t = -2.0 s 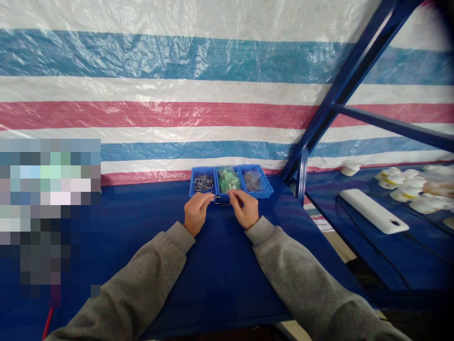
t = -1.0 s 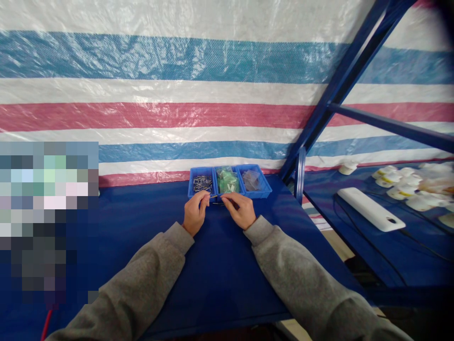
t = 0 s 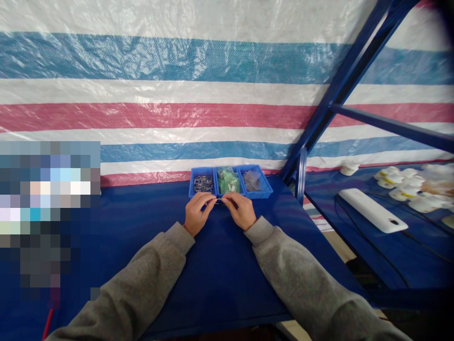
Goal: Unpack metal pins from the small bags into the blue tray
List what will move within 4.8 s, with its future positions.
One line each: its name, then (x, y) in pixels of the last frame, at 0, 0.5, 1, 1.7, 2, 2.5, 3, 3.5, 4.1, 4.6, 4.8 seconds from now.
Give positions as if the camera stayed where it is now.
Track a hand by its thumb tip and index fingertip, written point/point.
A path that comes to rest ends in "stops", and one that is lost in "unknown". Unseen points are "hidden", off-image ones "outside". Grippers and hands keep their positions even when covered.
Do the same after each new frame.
metal pin: (219, 200) (219, 197) (219, 200) (219, 199) (218, 201) (218, 199) (218, 200) (219, 202) (218, 198) (208, 186) hidden
left hand: (215, 203)/(216, 201) (213, 203)/(215, 201) (215, 204)/(218, 201) (217, 203)/(217, 203) (216, 203)/(215, 203) (214, 202)/(216, 200) (215, 203)/(216, 201) (218, 207)/(220, 205) (215, 205)/(219, 200) (207, 190)/(212, 181) (206, 193)/(212, 188)

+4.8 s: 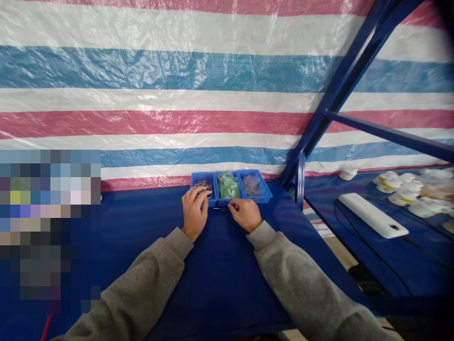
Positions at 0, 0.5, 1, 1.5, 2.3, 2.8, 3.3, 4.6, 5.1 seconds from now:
metal pin: (221, 209) (223, 210) (221, 209) (218, 206) (219, 205) (219, 206) (220, 204) (223, 200) (219, 206)
left hand: (207, 198)/(212, 193) (207, 205)/(213, 204) (217, 210)/(220, 207) (215, 207)/(215, 208) (216, 207)/(216, 208) (215, 208)/(216, 208) (214, 208)/(215, 207) (213, 207)/(221, 202) (215, 207)/(214, 208)

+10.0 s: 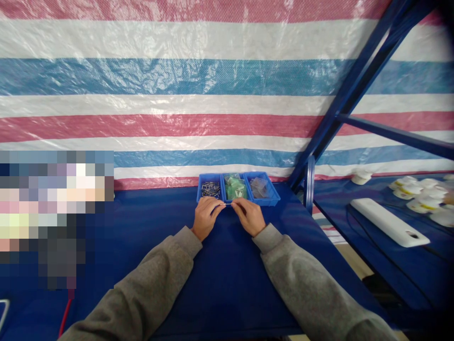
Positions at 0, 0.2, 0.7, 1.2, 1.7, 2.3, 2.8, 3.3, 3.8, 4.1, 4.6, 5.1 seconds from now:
metal pin: (228, 204) (229, 204) (229, 203) (228, 205) (227, 208) (225, 206) (225, 207) (227, 205) (227, 205) (227, 204) (219, 198) (215, 192)
left hand: (224, 208)/(225, 206) (224, 208)/(225, 206) (223, 207)/(225, 205) (226, 211)/(229, 209) (226, 212)/(228, 209) (222, 206)/(223, 208) (222, 205)/(220, 212) (222, 207)/(224, 206) (222, 207)/(223, 208) (223, 207)/(224, 207) (215, 201)/(215, 199) (215, 199)/(216, 193)

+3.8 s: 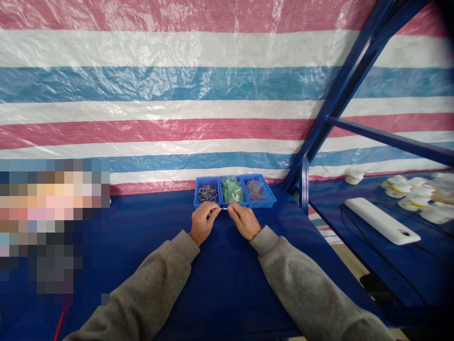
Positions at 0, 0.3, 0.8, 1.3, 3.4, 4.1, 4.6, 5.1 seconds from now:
metal pin: (223, 208) (224, 207) (216, 201) (211, 195) hidden hidden hidden hidden
left hand: (219, 211)/(220, 211) (220, 211)/(221, 210) (211, 205)/(212, 202) (212, 202)/(213, 196) (224, 232)/(228, 222) (218, 205)/(219, 207) stops
right hand: (230, 210)/(230, 216) (231, 208)/(230, 214) (231, 208)/(229, 209) (232, 207)/(229, 209) (247, 199)/(244, 198) (248, 199)/(247, 195) (256, 196)/(250, 185) (255, 193)/(248, 188)

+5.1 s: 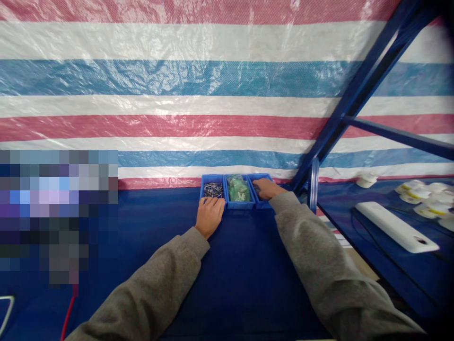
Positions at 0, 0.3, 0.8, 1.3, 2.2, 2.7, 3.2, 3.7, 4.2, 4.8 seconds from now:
bunch of small clear bags: (259, 190) (260, 190) (265, 176) (234, 217) (233, 224) (244, 226) (244, 226) (244, 226) (244, 226) (248, 228)
bunch of small green bags: (238, 189) (238, 189) (238, 189) (238, 189) (244, 191) (234, 203) (231, 218) (226, 224) (225, 225) (232, 225)
left hand: (225, 204)/(225, 205) (225, 204)/(226, 205) (221, 201)/(224, 196) (239, 195)/(240, 177) (240, 193)/(246, 185) (233, 206)/(236, 194) (222, 225)/(230, 215) (218, 232)/(226, 216) (226, 249)/(219, 215) (230, 243)/(232, 214)
right hand: (262, 192)/(254, 187) (263, 191)/(255, 188) (260, 177)/(254, 173) (239, 224)/(229, 216) (241, 228)/(241, 214) (254, 210)/(253, 209) (247, 217)/(245, 211) (232, 208)/(228, 189) (231, 205)/(226, 202) (252, 229)/(244, 212)

